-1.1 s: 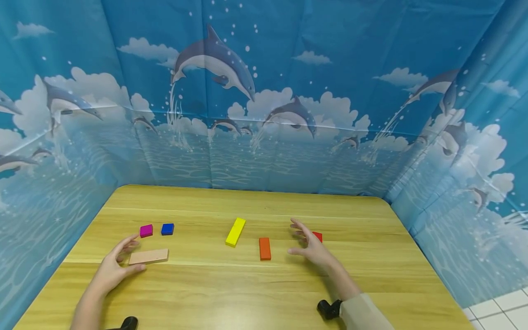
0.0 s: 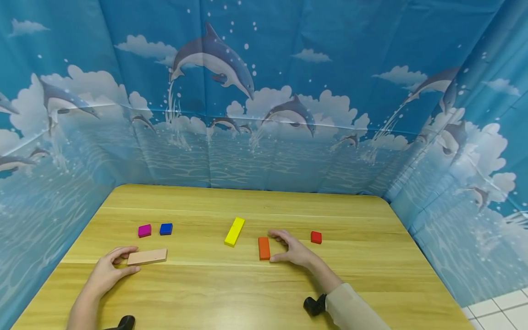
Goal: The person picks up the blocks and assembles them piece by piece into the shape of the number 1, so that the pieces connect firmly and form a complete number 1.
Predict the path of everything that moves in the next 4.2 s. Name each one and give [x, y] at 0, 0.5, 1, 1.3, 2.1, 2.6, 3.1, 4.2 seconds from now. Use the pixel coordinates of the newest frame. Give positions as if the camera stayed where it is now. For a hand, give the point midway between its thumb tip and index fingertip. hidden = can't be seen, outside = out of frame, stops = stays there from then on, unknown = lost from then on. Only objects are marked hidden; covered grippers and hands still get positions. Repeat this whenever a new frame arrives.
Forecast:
long natural wood block: [148, 257] [148, 257] [148, 257] [147, 257] [181, 255] [217, 263] [246, 278] [256, 288]
left hand: [148, 257] [145, 258] [144, 260] [144, 260] [178, 258] [215, 265] [243, 279] [254, 291]

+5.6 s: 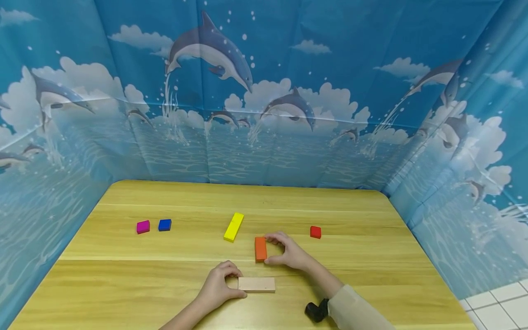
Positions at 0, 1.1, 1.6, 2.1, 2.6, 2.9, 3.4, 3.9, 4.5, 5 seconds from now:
orange rectangular block: [261, 248] [258, 259] [256, 261] stops
right hand: [272, 249] [269, 258] [269, 256] [267, 258] [268, 260] [268, 260] [265, 244] [253, 227] [244, 226] [245, 226]

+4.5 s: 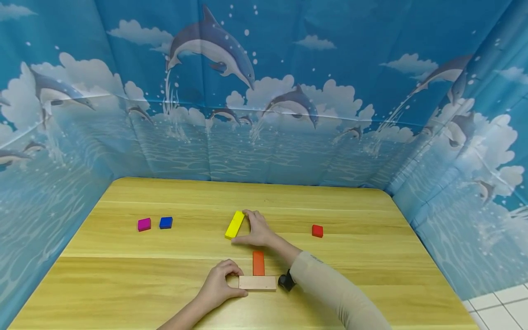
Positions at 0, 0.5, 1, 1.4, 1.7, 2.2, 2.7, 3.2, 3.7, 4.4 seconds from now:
long yellow block: [235, 225] [236, 225] [245, 229] [245, 229] [251, 229] [259, 233] stops
right hand: [245, 225] [247, 225] [254, 229] [256, 229] [261, 229] [269, 231] stops

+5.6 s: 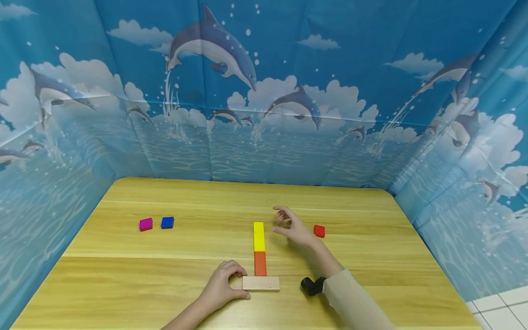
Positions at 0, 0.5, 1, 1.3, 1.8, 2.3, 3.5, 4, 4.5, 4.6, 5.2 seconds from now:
small red square block: [319, 231] [319, 231] [319, 231] [319, 231] [320, 231] [320, 231] [308, 220] [295, 214] [281, 211] [278, 211] [264, 216]
right hand: [281, 218] [313, 215] [329, 225] [329, 229] [330, 231] [330, 233] [317, 221] [305, 215] [291, 212] [287, 212] [273, 216]

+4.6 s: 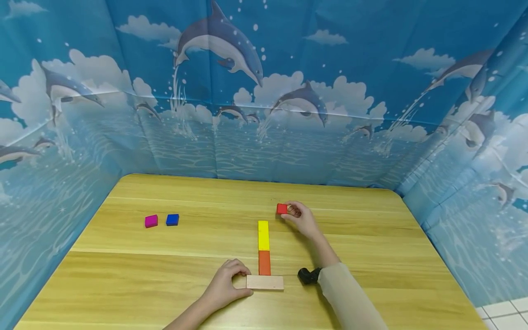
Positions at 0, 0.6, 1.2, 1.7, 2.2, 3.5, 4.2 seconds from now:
small red square block: [282, 209] [268, 214] [267, 215] [265, 214] stops
left hand: [261, 285] [261, 285] [261, 285] [261, 284] [261, 284] [260, 281] [221, 237]
right hand: [292, 210] [278, 214] stops

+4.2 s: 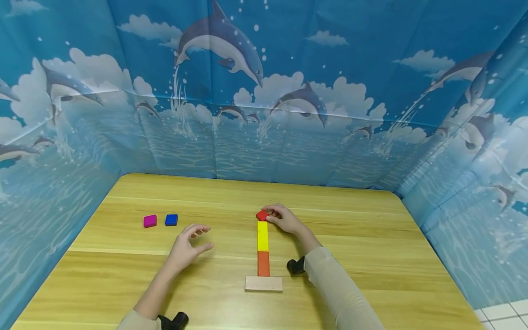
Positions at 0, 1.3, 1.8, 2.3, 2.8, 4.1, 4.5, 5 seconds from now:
small magenta square block: [150, 221] [150, 221] [150, 221] [150, 221] [150, 221] [148, 218] [154, 212] [164, 211]
left hand: [220, 237] [161, 215] [159, 216] [158, 218] [156, 219] [154, 219] [160, 216] [170, 214]

